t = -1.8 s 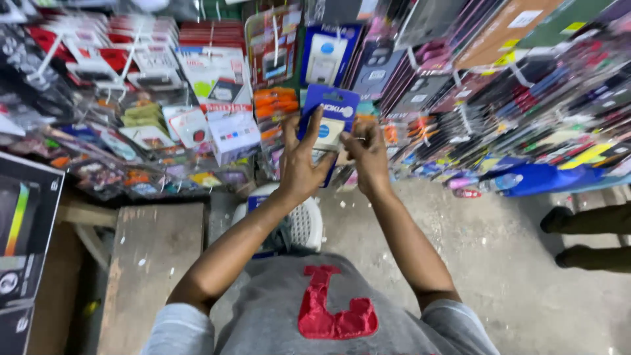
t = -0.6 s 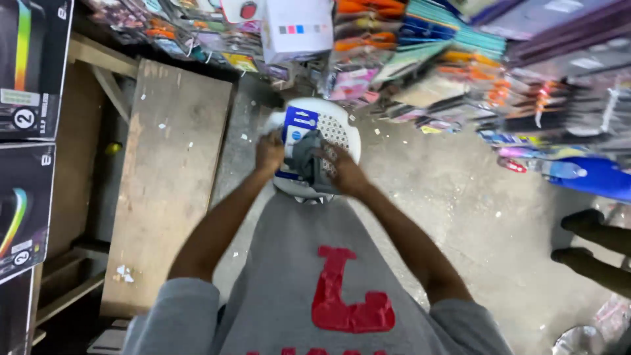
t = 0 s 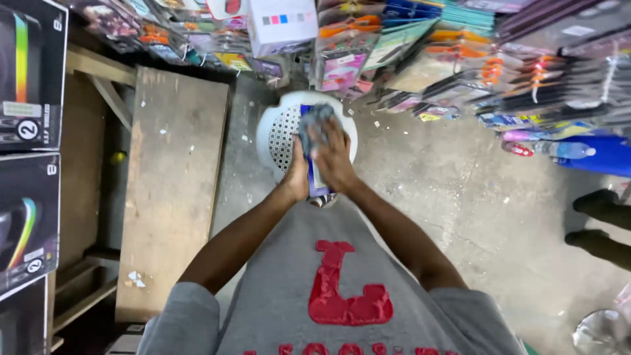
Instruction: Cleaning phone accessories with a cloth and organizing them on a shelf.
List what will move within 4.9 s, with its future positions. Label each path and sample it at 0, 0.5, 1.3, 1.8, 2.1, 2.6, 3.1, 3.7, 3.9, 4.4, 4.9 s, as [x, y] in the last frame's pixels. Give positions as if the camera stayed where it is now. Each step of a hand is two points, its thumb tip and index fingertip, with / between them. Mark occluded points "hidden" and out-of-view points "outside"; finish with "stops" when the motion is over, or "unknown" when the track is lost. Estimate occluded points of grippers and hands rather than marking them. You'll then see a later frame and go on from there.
blue Nokia charger pack: [315, 151] [317, 132] [288, 140] [264, 135] [383, 64] outside outside stops
grey cleaning cloth: [318, 128] [342, 93] [269, 126] [311, 155] stops
blue phone case in pink-topped packet: outside outside outside outside outside outside outside outside outside [496, 88] [370, 148]
left hand: [292, 127]/[326, 140] [301, 113]/[320, 123] [296, 119]/[313, 101] [272, 135]/[266, 118] [399, 97]/[399, 8] outside outside outside outside [488, 127]/[477, 88] [350, 168]/[339, 149]
right hand: [310, 153]/[306, 127] [333, 118]/[340, 97] [286, 132]/[277, 108] [312, 132]/[319, 112] [417, 76]/[431, 42] outside outside outside [576, 8]/outside [487, 119]/[531, 82] [395, 177]/[385, 154]

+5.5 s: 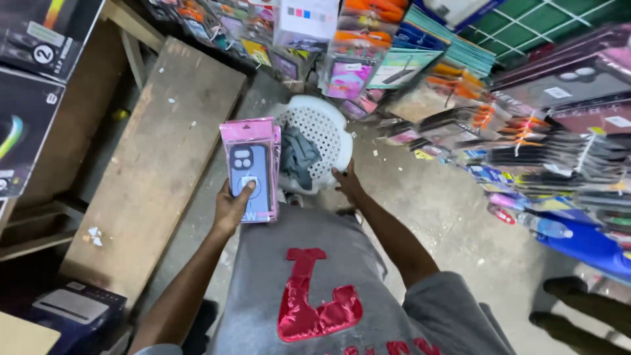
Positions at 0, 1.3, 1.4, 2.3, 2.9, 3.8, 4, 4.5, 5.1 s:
grey cleaning cloth: [298, 156] [386, 203] [394, 203] [454, 205] [453, 220] [400, 181] [394, 173] [418, 207] [418, 207]
white perforated plastic stool: [309, 144] [371, 190] stops
blue phone case in pink-topped packet: [250, 172] [342, 178] [341, 176] [378, 197] [394, 162] [378, 171] [360, 199] [430, 163] [586, 95]
left hand: [257, 185]/[248, 183] [334, 195]/[326, 177] [333, 191]/[321, 166] [377, 207]/[384, 189] [378, 146]/[403, 167] [365, 148]/[371, 153] [367, 169]/[369, 174] [447, 149]/[443, 145] [623, 55]/[601, 60]
right hand: [332, 167]/[353, 158] [378, 206]/[375, 200] [386, 207]/[381, 201] [413, 163]/[428, 135] [386, 197]/[400, 172] [373, 199]/[374, 171] [379, 177]/[381, 161] [455, 177]/[479, 160] [615, 105]/outside

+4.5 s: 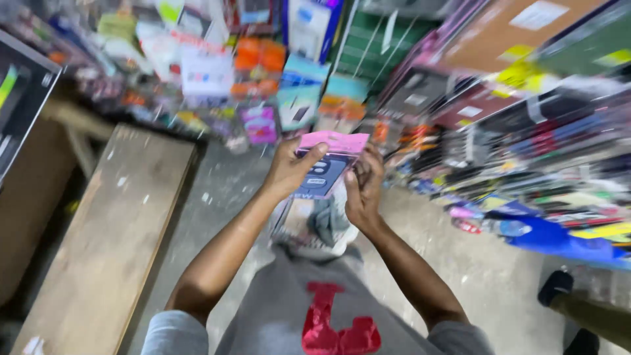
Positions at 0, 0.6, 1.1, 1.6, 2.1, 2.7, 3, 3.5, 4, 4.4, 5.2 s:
grey cleaning cloth: [327, 220] [327, 220] [327, 220] [327, 220] [329, 212] [331, 169] [321, 173] [348, 161] [344, 165] [338, 173] [318, 216]
blue phone case in pink-topped packet: [325, 166] outside [385, 2] hidden hidden hidden hidden hidden hidden hidden outside
beige phone case in pink-topped packet: [294, 219] [294, 219] [294, 219] [294, 219] [297, 187] [312, 173] [321, 171] [342, 172] [342, 176] [332, 171] [384, 99]
left hand: [327, 148]/[325, 146] [379, 34]/[377, 42] [338, 60]/[341, 43] [305, 194]/[304, 184] [305, 224]/[293, 204] [312, 185]/[325, 191] [296, 172]/[322, 181] [325, 182]/[324, 184] [312, 177]/[332, 181] [313, 165]/[326, 167] [316, 121]/[317, 115]
right hand: [350, 172]/[363, 151] [405, 71]/[411, 47] [404, 50]/[418, 11] [366, 128]/[368, 106] [327, 229]/[324, 210] [326, 173]/[336, 163] [321, 183]/[319, 174] [346, 172]/[345, 169] [344, 171]/[343, 164] [337, 183]/[342, 157] [325, 207]/[334, 188]

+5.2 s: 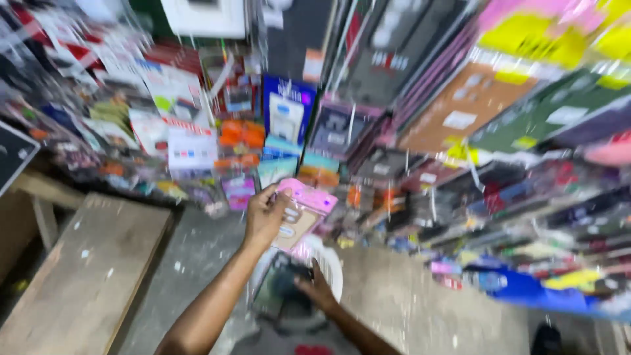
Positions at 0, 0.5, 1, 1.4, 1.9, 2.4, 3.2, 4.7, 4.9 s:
grey cleaning cloth: [293, 286] [285, 286] [285, 286] [280, 294] [282, 273] [310, 242] [318, 252] [297, 245] [285, 243]
beige phone case in pink-topped packet: [299, 214] [349, 169] [334, 151] hidden hidden hidden hidden hidden [324, 160]
green phone case in pink-topped packet: [279, 281] [279, 281] [279, 281] [280, 275] [285, 275] [292, 280] [295, 268] [284, 242] [296, 257]
left hand: [288, 196]/[290, 189] [344, 139]/[347, 143] [287, 201]/[291, 196] [270, 284]/[261, 268] [265, 251]/[291, 259] [279, 246]/[301, 252] [300, 243]/[291, 241] [279, 242]/[284, 243] [261, 237]/[289, 240]
right hand: [301, 276]/[311, 256] [352, 190]/[366, 160] [346, 170]/[356, 138] [290, 302]/[284, 277] [293, 272]/[292, 251] [305, 253]/[313, 235] [317, 242]/[318, 239] [290, 256]/[298, 233] [280, 255]/[284, 232]

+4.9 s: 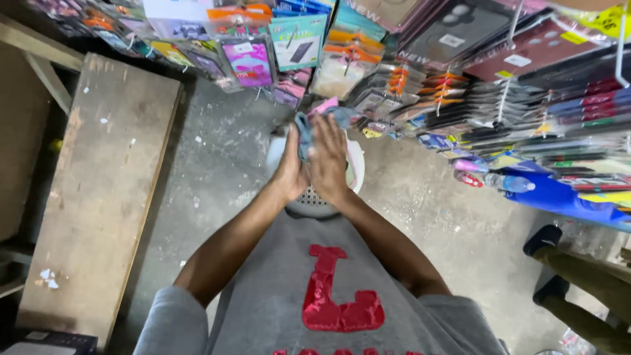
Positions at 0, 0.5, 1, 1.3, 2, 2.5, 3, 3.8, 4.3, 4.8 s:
grey cleaning cloth: [315, 126] [314, 138] [320, 158] [337, 153] stops
green phone case in pink-topped packet: [330, 146] [316, 156] [283, 143] [373, 64] outside outside outside stops
black phone case in pink-topped packet: [452, 35] [452, 35] [452, 35] [452, 35] [452, 35] [452, 35] [452, 35] [499, 31] [465, 111] [410, 188]
left hand: [287, 119]/[320, 123] [297, 132]/[306, 143] [280, 117]/[277, 116] [385, 12]/[378, 0] outside outside [474, 30]/outside [503, 33]/outside [465, 100]/[451, 76] [413, 188]/[400, 153]
right hand: [313, 144]/[318, 116] [303, 156]/[301, 135] [332, 143]/[343, 120] [379, 71]/[396, 32] outside outside [455, 64]/[497, 31] [480, 40]/outside [459, 114]/[516, 68] [402, 194]/[449, 155]

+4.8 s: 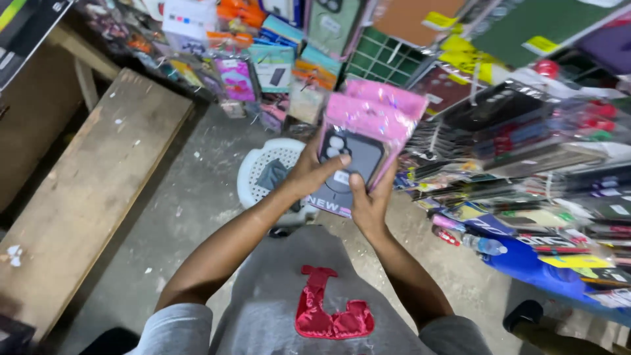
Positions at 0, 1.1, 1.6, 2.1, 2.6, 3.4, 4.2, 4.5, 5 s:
grey cleaning cloth: [273, 176] [273, 176] [321, 193] [322, 173] [312, 177] [346, 168] [342, 171] [322, 186] [335, 171]
white perforated plastic stool: [278, 177] [298, 197] [326, 206] stops
black phone case in pink-topped packet: [350, 158] [255, 233] [296, 209] [300, 199] [323, 218] [342, 199] [336, 206] [336, 207] [323, 204]
left hand: [352, 159]/[346, 134] [261, 236]/[249, 224] [297, 217]/[290, 201] [304, 206]/[293, 199] [308, 202]/[320, 187] [301, 161]/[337, 162] [310, 169]/[331, 171] [312, 172]/[340, 173] [294, 163]/[324, 169]
right hand: [348, 172]/[386, 143] [327, 218]/[343, 206] [336, 229]/[320, 218] [361, 227]/[356, 216] [325, 183]/[318, 169] [339, 171]/[340, 151] [336, 184]/[337, 158] [323, 194]/[319, 170] [322, 195]/[325, 174]

